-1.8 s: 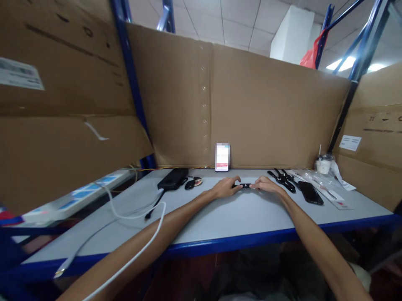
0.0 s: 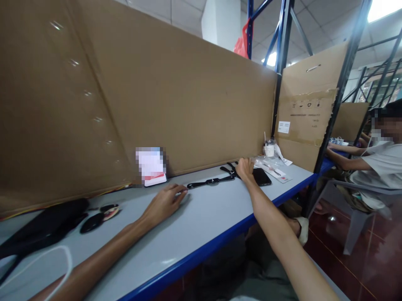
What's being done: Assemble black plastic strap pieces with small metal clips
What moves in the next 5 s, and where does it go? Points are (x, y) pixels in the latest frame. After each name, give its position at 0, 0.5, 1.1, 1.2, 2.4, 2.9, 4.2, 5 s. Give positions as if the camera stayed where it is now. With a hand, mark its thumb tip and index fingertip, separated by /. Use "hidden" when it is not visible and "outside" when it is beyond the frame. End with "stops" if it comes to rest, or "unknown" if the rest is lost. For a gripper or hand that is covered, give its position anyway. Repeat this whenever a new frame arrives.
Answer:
black watch-style strap: (231, 172) (234, 174) (201, 172) (195, 184) (190, 191) (190, 193) (193, 192) (194, 192)
left hand: (187, 192)/(188, 193) (188, 194)/(189, 198) (179, 187)/(183, 172) (184, 190)/(186, 180) (193, 196)/(191, 190) stops
right hand: (238, 165)/(239, 165) (243, 171)/(243, 170) (213, 177)/(212, 174) (207, 186)/(205, 184) (196, 188)/(198, 189) (198, 188)/(193, 188) (203, 184)/(194, 189) (202, 183)/(191, 188)

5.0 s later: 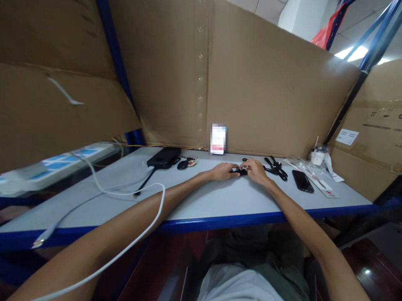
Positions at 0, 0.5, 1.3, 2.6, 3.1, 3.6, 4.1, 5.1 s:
black watch-style strap: (251, 161) (251, 161) (251, 161) (251, 161) (251, 161) (251, 161) (251, 161) (263, 161)
black watch-style strap: (242, 171) (240, 171) (241, 170) (244, 171) (242, 172) (246, 173) (248, 177) (238, 167)
small shiny square piece: hidden hidden hidden hidden hidden (247, 158) (252, 166) hidden
left hand: (239, 174)/(240, 170) (239, 174)/(240, 170) (239, 175)/(239, 170) (239, 174)/(238, 171) (240, 175)/(242, 169) (239, 176)/(240, 167) (242, 181)/(240, 173) (231, 169)/(229, 168)
right hand: (248, 167)/(240, 167) (244, 168)/(240, 167) (241, 167)/(240, 169) (252, 166)/(248, 166) (252, 165)/(249, 165) (252, 159)/(251, 160) (255, 163)/(252, 165) (266, 168)/(266, 166)

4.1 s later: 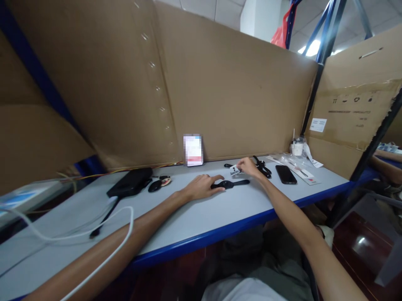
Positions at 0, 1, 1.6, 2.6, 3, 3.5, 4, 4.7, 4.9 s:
black watch-style strap: (231, 166) (245, 162) (248, 158) (248, 156) (249, 154) (226, 177) (223, 178) (219, 175) (218, 176)
black watch-style strap: (226, 184) (216, 175) (216, 173) (244, 167) (245, 165) (240, 166) stops
small shiny square piece: (235, 170) hidden (224, 175) hidden hidden hidden hidden hidden hidden
left hand: (225, 188)/(224, 180) (213, 178)/(211, 177) (222, 183)/(220, 176) (253, 176)/(247, 167) (253, 177)/(251, 167) (220, 183)/(221, 176) (218, 182)/(216, 183) (216, 179)/(214, 181) (217, 179)/(214, 181)
right hand: (238, 166)/(236, 168) (250, 168)/(250, 166) (251, 163)/(252, 161) (252, 161)/(252, 159) (254, 160)/(254, 159) (235, 178)/(234, 178) (231, 179)/(229, 178) (224, 176)/(225, 175) (223, 181)/(224, 180)

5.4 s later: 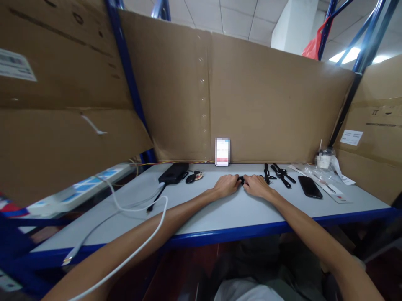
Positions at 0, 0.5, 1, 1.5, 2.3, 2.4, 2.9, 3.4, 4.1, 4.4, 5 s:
right hand: (245, 184)/(245, 182) (249, 181)/(244, 184) (250, 180)/(243, 181) (251, 179)/(243, 181) (244, 180)/(242, 179) (243, 182)/(242, 181) (245, 181)/(242, 180) (244, 181)/(242, 180) (252, 181)/(252, 182) (246, 180)/(244, 175) (248, 174)/(245, 177)

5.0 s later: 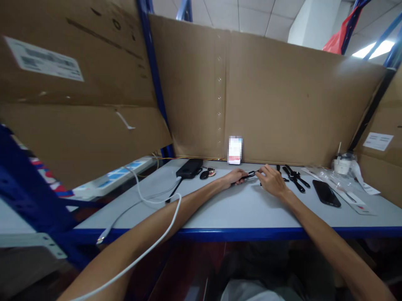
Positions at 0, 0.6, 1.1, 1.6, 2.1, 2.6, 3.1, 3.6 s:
small shiny square piece: hidden (268, 166) (271, 169) (265, 166) (265, 169) (268, 162) (264, 176) (266, 178)
right hand: (260, 174)/(256, 177) (272, 166)/(271, 168) (275, 165)/(273, 167) (271, 163)/(269, 165) (268, 167)/(267, 168) (272, 163)/(271, 165) (266, 176)/(266, 178) (292, 180)/(296, 178)

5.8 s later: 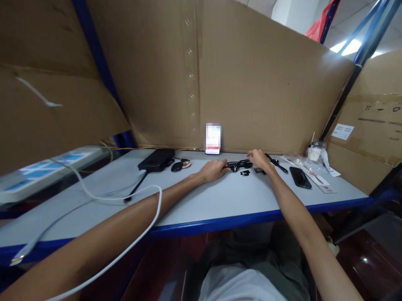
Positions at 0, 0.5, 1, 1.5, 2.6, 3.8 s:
right hand: (250, 159)/(248, 158) (248, 166)/(246, 166) (235, 170)/(237, 171) (237, 170)/(238, 172) (241, 166)/(234, 169) (241, 166)/(234, 169)

